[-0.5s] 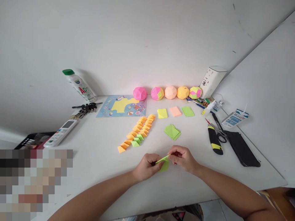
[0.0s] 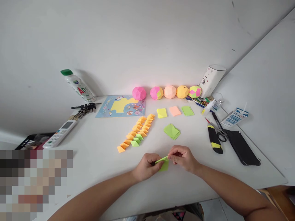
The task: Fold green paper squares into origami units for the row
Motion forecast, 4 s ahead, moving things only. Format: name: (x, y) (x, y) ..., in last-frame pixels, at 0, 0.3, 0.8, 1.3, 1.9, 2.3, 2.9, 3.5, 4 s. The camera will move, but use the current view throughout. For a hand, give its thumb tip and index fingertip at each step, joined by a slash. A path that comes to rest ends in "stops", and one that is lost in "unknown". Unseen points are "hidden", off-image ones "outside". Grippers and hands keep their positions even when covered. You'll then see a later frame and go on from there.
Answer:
left hand: (163, 162)/(161, 169) (163, 162)/(161, 169) (164, 161)/(164, 164) (164, 158)/(163, 161) (162, 157)/(161, 164) (162, 156)/(161, 157) (162, 157)/(158, 160) (162, 157)/(158, 160) (160, 154)/(157, 157)

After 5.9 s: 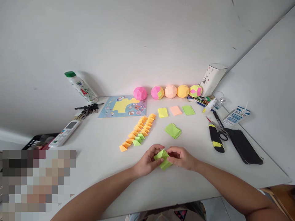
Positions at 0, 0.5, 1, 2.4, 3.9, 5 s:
left hand: (164, 158)/(164, 149) (163, 161)/(166, 152) (163, 159)/(166, 148) (164, 159)/(167, 149) (164, 160)/(169, 162) (166, 161)/(168, 157)
right hand: (167, 159)/(165, 157) (168, 153)/(170, 157) (168, 154)/(171, 155) (167, 157)/(172, 159) (169, 156)/(171, 155) (168, 155)/(168, 157)

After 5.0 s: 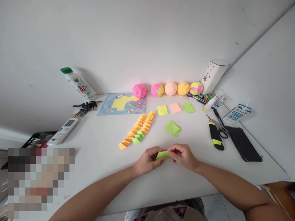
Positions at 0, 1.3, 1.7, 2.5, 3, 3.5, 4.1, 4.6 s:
left hand: (165, 159)/(167, 155) (164, 154)/(162, 158) (162, 153)/(160, 159) (165, 155)/(163, 158) (165, 155)/(163, 159) (160, 149)/(157, 155) (160, 150)/(158, 156) (165, 158)/(163, 158)
right hand: (168, 153)/(168, 155) (168, 155)/(165, 156) (167, 155)/(164, 157) (167, 156)/(168, 159) (167, 157)/(168, 159) (174, 148)/(176, 151) (169, 150)/(170, 152) (168, 153)/(169, 155)

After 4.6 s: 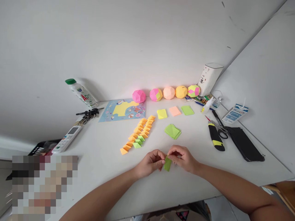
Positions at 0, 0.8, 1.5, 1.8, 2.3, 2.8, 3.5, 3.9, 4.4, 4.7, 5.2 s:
green folded origami paper: (167, 163) (167, 165) (167, 158) (164, 158) (164, 158) (164, 156) (164, 158) stops
left hand: (165, 161)/(163, 161) (167, 170)/(167, 163) (166, 163)/(168, 160) (165, 161)/(165, 153) (164, 158)/(166, 153) (163, 159)/(167, 150) (165, 160)/(168, 158) (165, 160)/(168, 159) (165, 160)/(166, 163) (165, 160)/(166, 164) (166, 160)/(166, 156)
right hand: (168, 156)/(170, 158) (166, 161)/(167, 162) (167, 159)/(165, 156) (166, 159)/(165, 151) (166, 159)/(172, 161) (167, 157)/(171, 158) (167, 157)/(168, 157) (167, 157)/(168, 157) (168, 155)/(169, 159) (168, 157)/(166, 156) (167, 156)/(165, 154)

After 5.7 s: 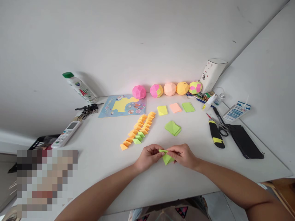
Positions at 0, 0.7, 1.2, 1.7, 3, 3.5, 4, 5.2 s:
left hand: (165, 153)/(163, 152) (164, 152)/(161, 154) (161, 151)/(158, 154) (165, 153)/(162, 154) (165, 155)/(162, 158) (160, 150)/(157, 154) (160, 147)/(158, 149) (163, 151)/(163, 144)
right hand: (168, 153)/(166, 154) (168, 154)/(167, 157) (168, 153)/(167, 157) (167, 154)/(167, 158) (170, 155)/(169, 159) (174, 148)/(174, 151) (171, 149)/(172, 153) (168, 152)/(167, 149)

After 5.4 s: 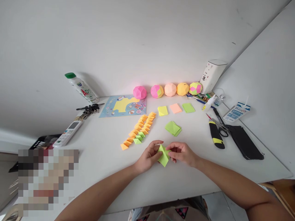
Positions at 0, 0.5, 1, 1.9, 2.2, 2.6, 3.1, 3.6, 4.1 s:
left hand: (162, 152)/(163, 143) (164, 155)/(166, 149) (164, 155)/(166, 149) (165, 155)/(165, 149) (164, 153)/(165, 149) (165, 152)/(164, 155) (165, 153)/(163, 156) (166, 154)/(163, 158) (163, 152)/(161, 157)
right hand: (168, 153)/(167, 151) (168, 154)/(166, 152) (168, 153)/(166, 152) (168, 154)/(165, 154) (168, 156)/(164, 153) (168, 155)/(164, 154) (167, 155)/(168, 157) (168, 156)/(169, 160) (172, 153)/(175, 156)

